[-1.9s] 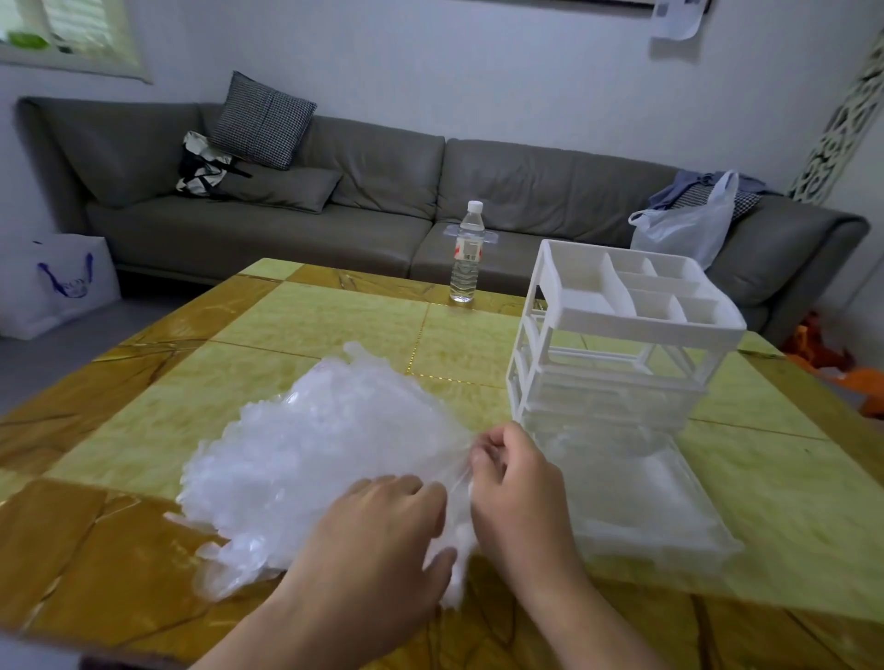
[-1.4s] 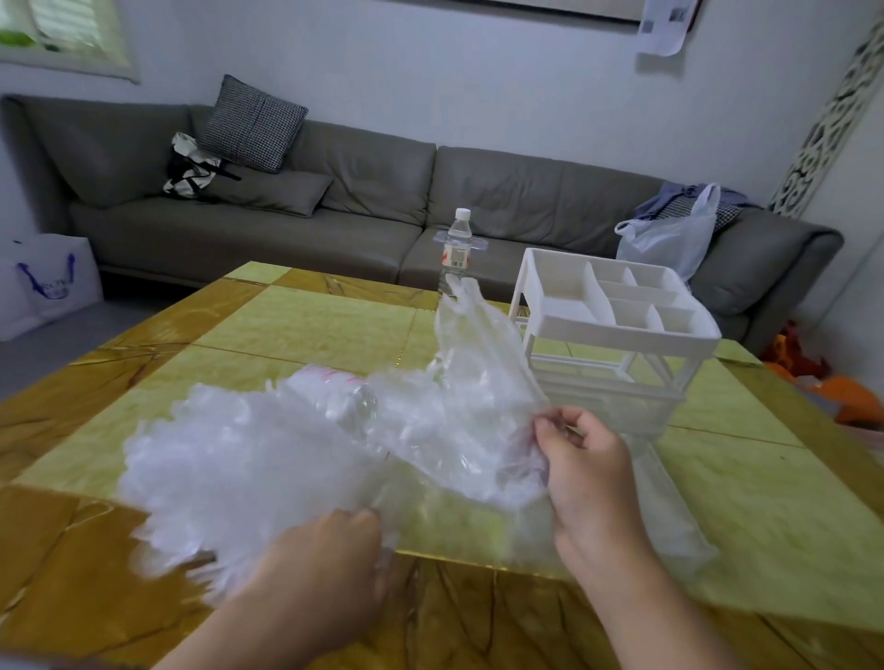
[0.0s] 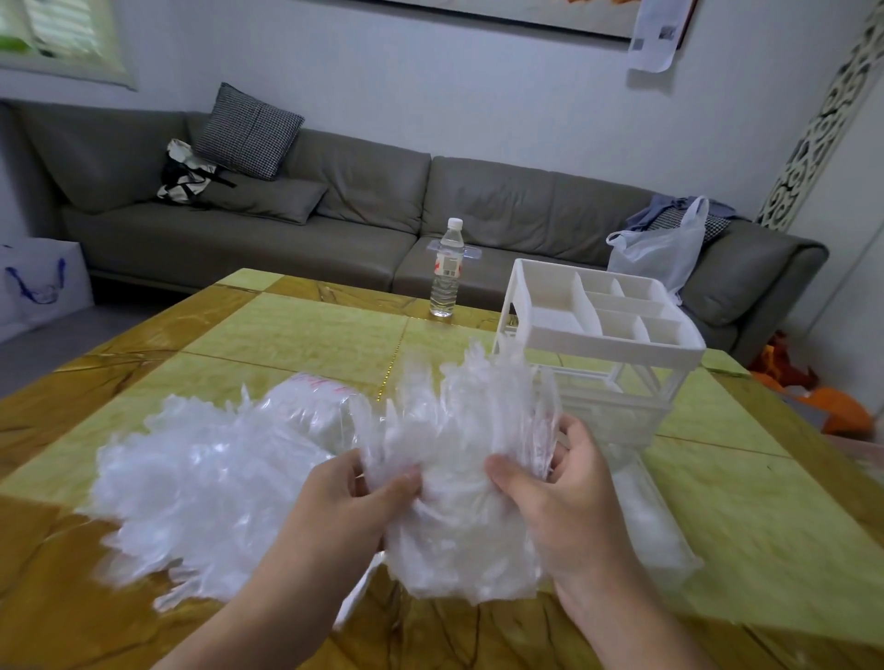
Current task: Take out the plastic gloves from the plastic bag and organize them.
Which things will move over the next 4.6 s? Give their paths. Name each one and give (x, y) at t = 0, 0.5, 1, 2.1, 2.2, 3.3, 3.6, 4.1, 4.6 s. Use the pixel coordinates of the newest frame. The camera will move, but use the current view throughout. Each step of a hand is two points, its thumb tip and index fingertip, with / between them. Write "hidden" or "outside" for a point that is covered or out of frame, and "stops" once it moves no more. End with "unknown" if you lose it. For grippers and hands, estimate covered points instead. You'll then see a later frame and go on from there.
bunch of clear plastic gloves: (460, 483) (473, 473) (476, 471) (467, 474) (468, 476) (461, 481) (457, 482) (452, 472) (455, 451)
left hand: (417, 477)/(426, 471) (379, 438)/(406, 456) (392, 436)/(380, 446) (404, 458)/(421, 466) (404, 451)/(425, 464) (395, 438)/(420, 450) (392, 431)/(411, 441) (389, 439)/(356, 412) (452, 502)/(456, 514)
right hand: (486, 462)/(521, 417) (497, 457)/(491, 444) (507, 453)/(502, 439) (501, 456)/(497, 437) (496, 458)/(494, 441) (495, 457)/(490, 454) (496, 457)/(488, 454) (484, 461)/(482, 446) (473, 450)/(474, 454)

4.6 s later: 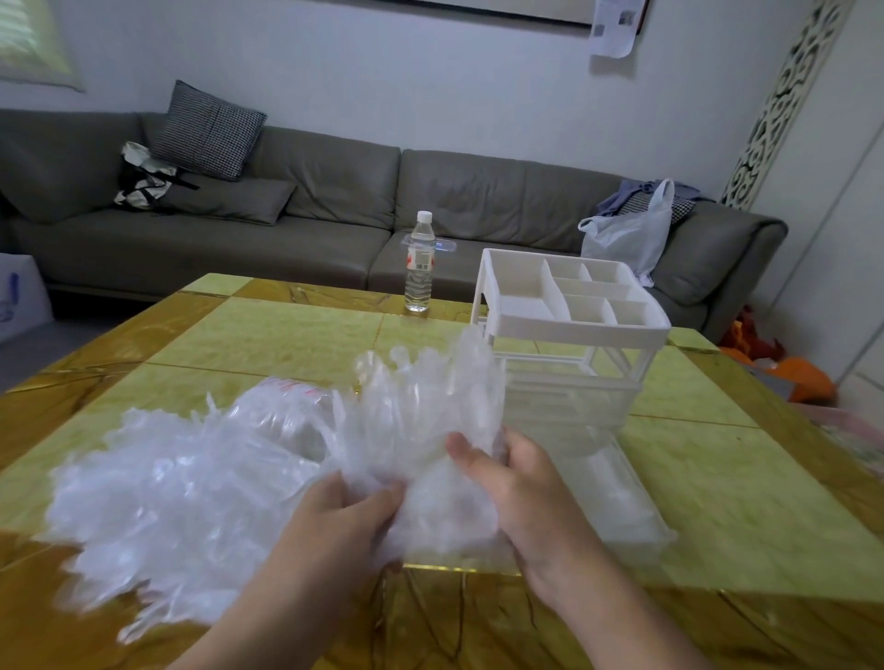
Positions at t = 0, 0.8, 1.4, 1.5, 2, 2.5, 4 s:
bunch of clear plastic gloves: (421, 445) (410, 421) (555, 446) (557, 461) (589, 483) (584, 481) (565, 472)
left hand: (425, 496)/(430, 508) (381, 431)/(406, 468) (518, 504)/(485, 516) (550, 503)/(521, 495) (565, 510)/(560, 455) (578, 525)/(543, 458) (569, 514)/(500, 439)
right hand: (444, 443)/(447, 447) (443, 459)/(431, 454) (598, 429)/(601, 433) (606, 447)/(608, 450) (614, 462)/(617, 470) (632, 468)/(636, 426) (544, 518)/(584, 447)

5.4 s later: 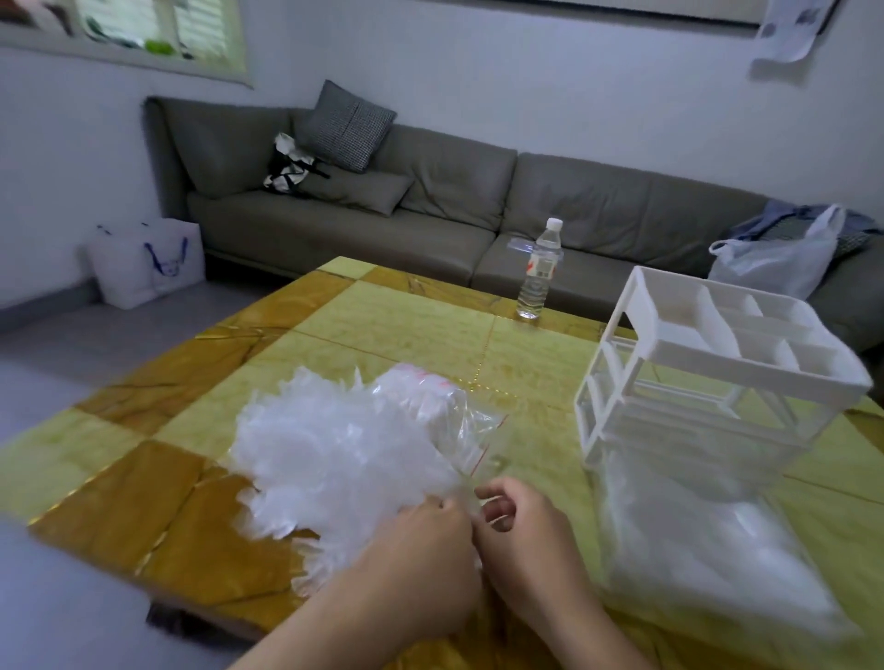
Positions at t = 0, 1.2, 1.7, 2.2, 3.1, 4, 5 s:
bunch of clear plastic gloves: (401, 483) (581, 438) (580, 479) (587, 476) (584, 481) (583, 498) (574, 502)
left hand: (468, 540)/(461, 521) (611, 486)/(588, 536) (525, 484)/(528, 469) (522, 446)/(533, 469) (504, 496)/(524, 471) (530, 507)/(538, 497) (536, 496)/(538, 456)
right hand: (459, 503)/(475, 501) (629, 449)/(624, 444) (618, 472)/(604, 467) (633, 464)/(628, 466) (649, 453)/(627, 479) (642, 450)/(624, 474) (613, 475)/(610, 472)

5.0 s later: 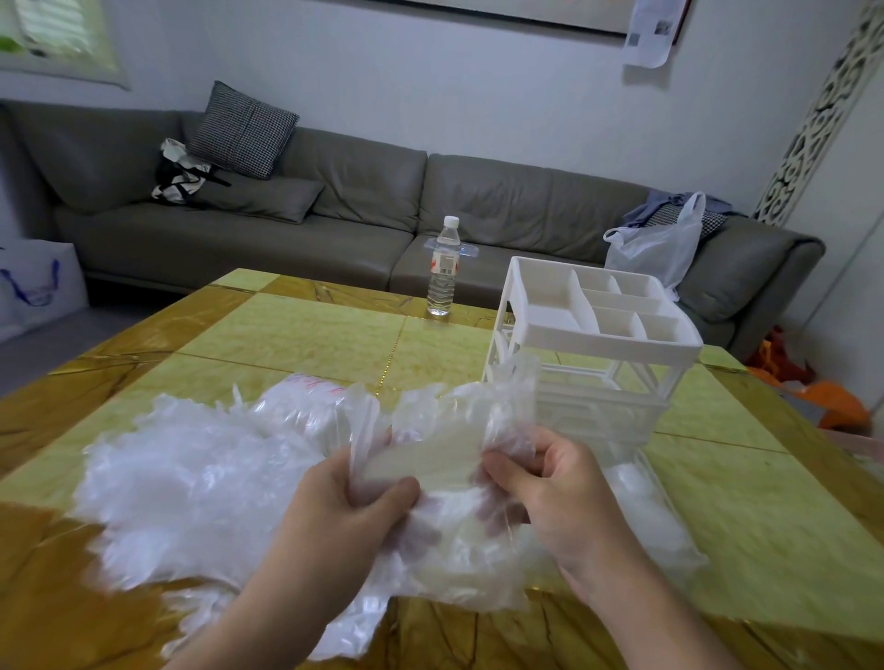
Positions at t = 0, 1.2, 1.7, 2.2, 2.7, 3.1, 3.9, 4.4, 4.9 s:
bunch of clear plastic gloves: (449, 490) (438, 496) (272, 366) (263, 368) (261, 368) (283, 389) (413, 455) (425, 465) (412, 465)
clear plastic glove: hidden hidden (298, 562) (298, 562) (325, 542) (505, 402) (445, 454) hidden hidden
left hand: (410, 491)/(410, 451) (421, 507)/(435, 504) (268, 392)/(273, 388) (266, 391)/(265, 374) (260, 393)/(261, 380) (275, 414)/(280, 400) (411, 498)/(430, 491) (387, 412)/(413, 451) (331, 427)/(376, 451)
right hand: (487, 459)/(485, 456) (466, 478)/(463, 472) (368, 542)/(370, 519) (375, 538)/(374, 544) (401, 510)/(396, 522) (546, 409)/(542, 394) (457, 453)/(456, 460) (466, 457)/(478, 476) (465, 457)/(469, 475)

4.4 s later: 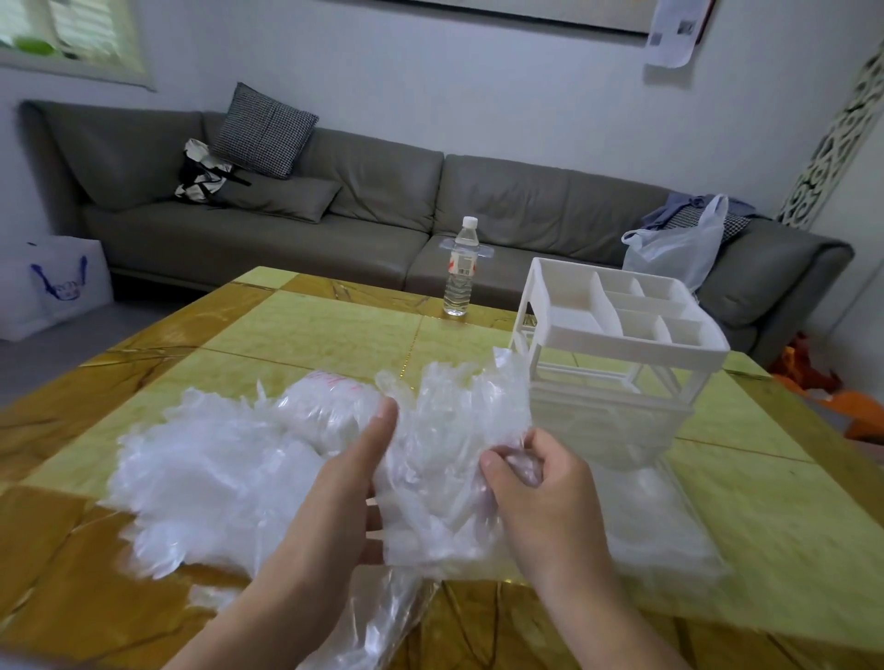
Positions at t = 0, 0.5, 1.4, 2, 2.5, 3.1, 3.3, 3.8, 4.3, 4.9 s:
bunch of clear plastic gloves: (449, 463) (435, 463) (380, 417) (300, 367) (282, 360) (424, 425) (420, 436) (441, 445) (456, 438) (477, 428)
clear plastic glove: (373, 615) (373, 615) (373, 615) (318, 576) (467, 445) (449, 448) hidden hidden hidden hidden
left hand: (414, 409)/(437, 449) (357, 423)/(400, 448) (356, 428)/(363, 437) (287, 388)/(282, 367) (261, 379)/(256, 365) (416, 485)/(446, 473) (406, 463)/(430, 453) (408, 449)/(435, 445) (390, 433)/(408, 443) (396, 422)/(384, 424)
right hand: (489, 457)/(500, 476) (487, 456)/(492, 475) (492, 442)/(473, 446) (409, 535)/(416, 545) (542, 457)/(531, 436) (500, 461)/(494, 450) (494, 455)/(500, 466) (480, 458)/(472, 456) (496, 436)/(503, 450) (515, 437)/(514, 436)

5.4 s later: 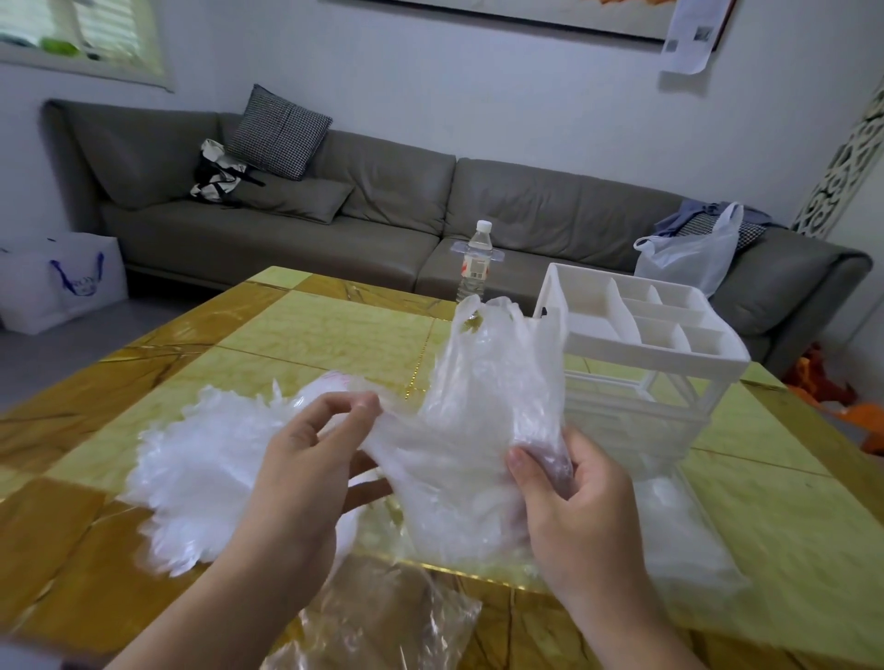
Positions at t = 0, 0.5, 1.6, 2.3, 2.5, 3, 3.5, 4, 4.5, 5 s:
bunch of clear plastic gloves: (477, 442) (483, 436) (396, 419) (332, 370) (347, 386) (443, 448) (451, 458) (474, 453) (451, 451) (436, 430)
clear plastic glove: (387, 617) (387, 617) (387, 617) (417, 530) (542, 406) (504, 435) hidden hidden hidden hidden
left hand: (375, 401)/(385, 415) (390, 399)/(417, 428) (370, 429)/(379, 436) (305, 382)/(307, 374) (320, 391)/(325, 403) (441, 477)/(444, 462) (449, 465)/(452, 459) (483, 458)/(491, 454) (383, 403)/(400, 426) (428, 448)/(431, 467)
right hand: (513, 450)/(517, 454) (520, 445)/(522, 449) (529, 448)/(503, 463) (487, 515)/(498, 505) (610, 418)/(598, 382) (481, 465)/(487, 460) (493, 446)/(476, 470) (521, 442)/(530, 484) (526, 444)/(540, 487) (530, 423)/(491, 446)

